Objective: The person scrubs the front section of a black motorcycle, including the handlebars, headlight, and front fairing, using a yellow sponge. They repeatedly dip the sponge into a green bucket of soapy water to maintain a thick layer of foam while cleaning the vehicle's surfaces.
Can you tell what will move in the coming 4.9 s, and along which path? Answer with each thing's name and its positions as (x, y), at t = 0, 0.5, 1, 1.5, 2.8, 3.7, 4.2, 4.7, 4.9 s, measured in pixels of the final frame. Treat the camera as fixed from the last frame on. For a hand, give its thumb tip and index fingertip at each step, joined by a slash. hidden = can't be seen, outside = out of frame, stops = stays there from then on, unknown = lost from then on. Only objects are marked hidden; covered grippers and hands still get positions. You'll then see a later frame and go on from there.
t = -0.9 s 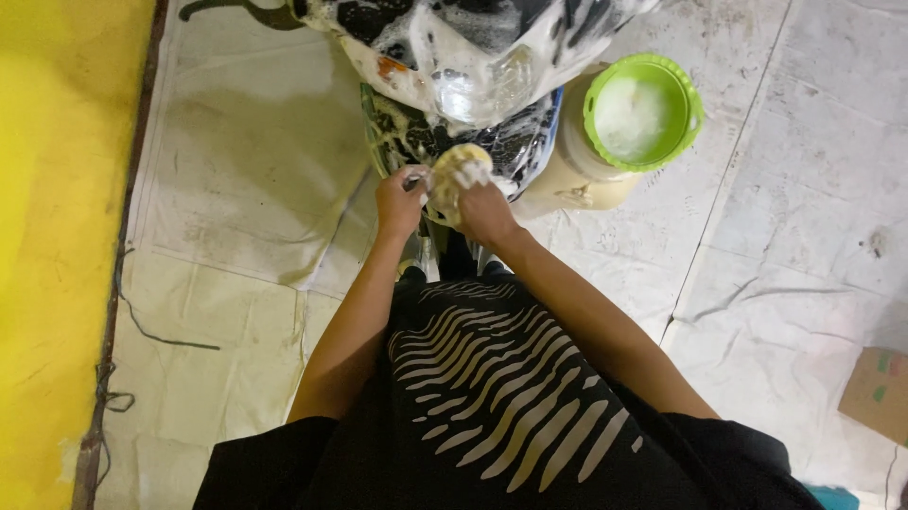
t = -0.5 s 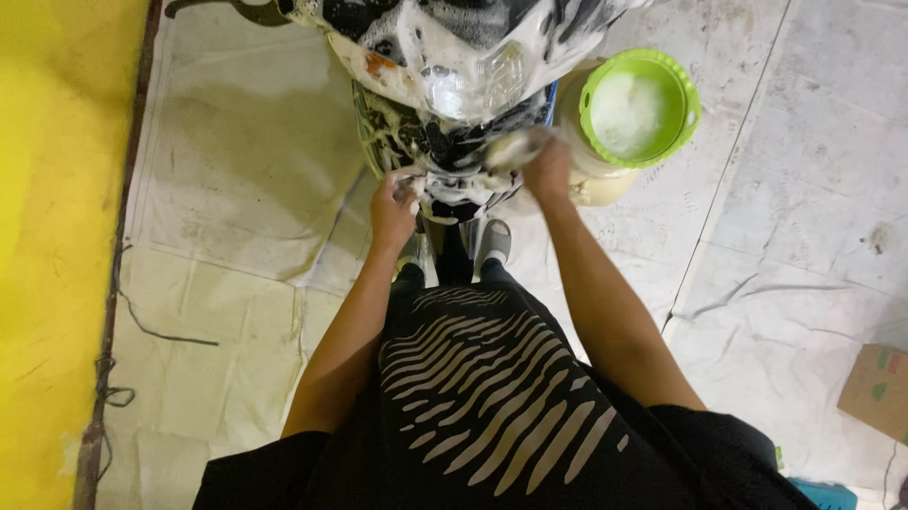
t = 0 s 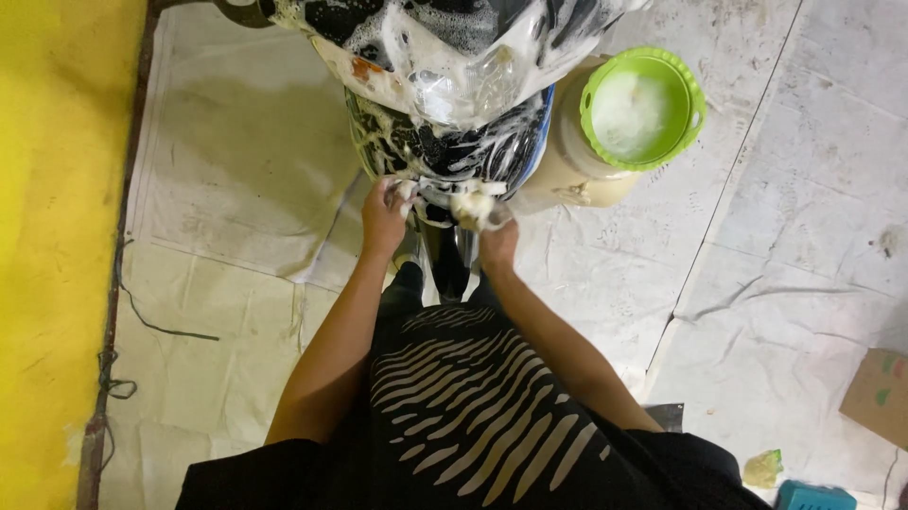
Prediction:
yellow sponge: (472, 204) (442, 203) (550, 108) (517, 164) (544, 114) (357, 110) (378, 117) (385, 86) (377, 158)
left hand: (404, 187)/(394, 174) (409, 194)/(399, 188) (421, 200)/(402, 196) (421, 196)/(396, 193) (421, 200)/(404, 195) (377, 186)/(366, 169) (355, 195)/(345, 184) stops
right hand: (474, 216)/(485, 209) (452, 216)/(459, 209) (535, 106)/(551, 94) (503, 190)/(514, 172) (528, 120)/(555, 102) (360, 99)/(366, 88) (381, 133)/(389, 133) (393, 129)/(398, 130) (396, 180)/(397, 174)

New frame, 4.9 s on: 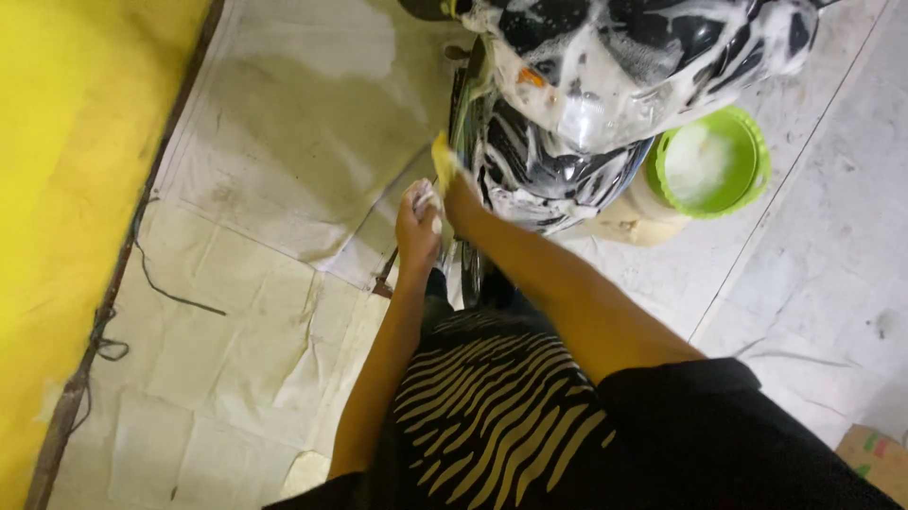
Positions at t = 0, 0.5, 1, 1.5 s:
yellow sponge: (443, 160) (489, 177) (493, 220) (580, 231)
left hand: (437, 196)/(423, 177) (440, 204)/(427, 190) (441, 207)/(428, 191) (489, 212)/(476, 196)
right hand: (456, 186)/(457, 180) (486, 223)/(484, 213) (503, 247)/(497, 237) (587, 262)/(587, 264)

